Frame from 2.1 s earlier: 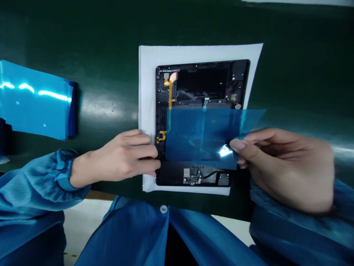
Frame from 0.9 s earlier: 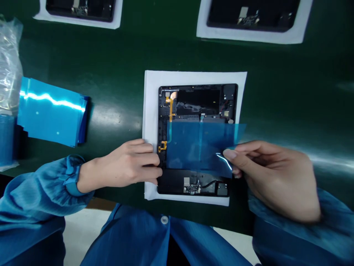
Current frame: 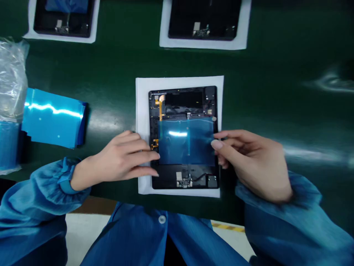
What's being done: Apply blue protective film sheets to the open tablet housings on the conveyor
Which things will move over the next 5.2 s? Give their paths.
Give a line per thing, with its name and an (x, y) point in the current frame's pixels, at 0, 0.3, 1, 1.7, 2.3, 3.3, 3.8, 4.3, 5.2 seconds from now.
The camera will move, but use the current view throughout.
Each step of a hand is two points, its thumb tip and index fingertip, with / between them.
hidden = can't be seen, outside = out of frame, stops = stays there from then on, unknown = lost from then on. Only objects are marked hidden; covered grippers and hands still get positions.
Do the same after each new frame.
black open tablet housing on white paper: (184, 138) (184, 138) (184, 138) (184, 138) (184, 138) (171, 134) outside outside outside
blue protective film sheet: (186, 141) (187, 141) (174, 136) (174, 137) (172, 136) (171, 135) outside outside outside
black open tablet housing on white paper: (204, 15) (204, 15) (204, 15) (204, 15) (204, 15) (204, 15) (204, 15) (190, 66) (165, 158)
left hand: (158, 172)/(159, 157) (176, 148)/(188, 143) (153, 164)/(151, 106) (153, 163)/(153, 106) (151, 164)/(151, 104) (164, 70)/(172, 71) (87, 29)/(78, 27) unknown
right hand: (209, 141)/(212, 138) (225, 132)/(225, 136) (158, 145)/(153, 129) (172, 159)/(170, 143) (187, 149)/(184, 134) (200, 136)/(204, 124) outside/(238, 14) (159, 47)/(156, 59) (205, 148)/(210, 130)

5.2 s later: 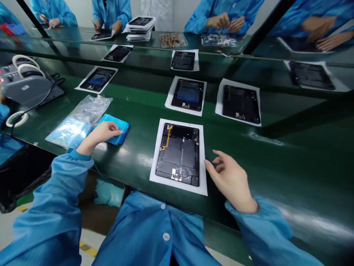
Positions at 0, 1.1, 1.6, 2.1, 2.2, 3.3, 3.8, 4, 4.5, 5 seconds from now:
blue protective film sheet: (114, 129) (131, 104) (142, 134) (167, 168) (167, 170) (191, 155) (195, 160) (195, 158) (195, 161) (195, 161)
left hand: (122, 133)/(117, 133) (118, 107)/(113, 111) (132, 140)/(129, 144) (163, 176)/(169, 171) (163, 170)/(168, 160) (164, 175)/(161, 176) (167, 174)/(165, 175) (166, 162)/(167, 164) stops
right hand: (203, 161)/(206, 153) (116, 201)/(117, 200) (106, 215)/(106, 212) (172, 182)/(164, 183) (177, 184)/(167, 180) (198, 156)/(206, 158) (203, 159)/(210, 164) stops

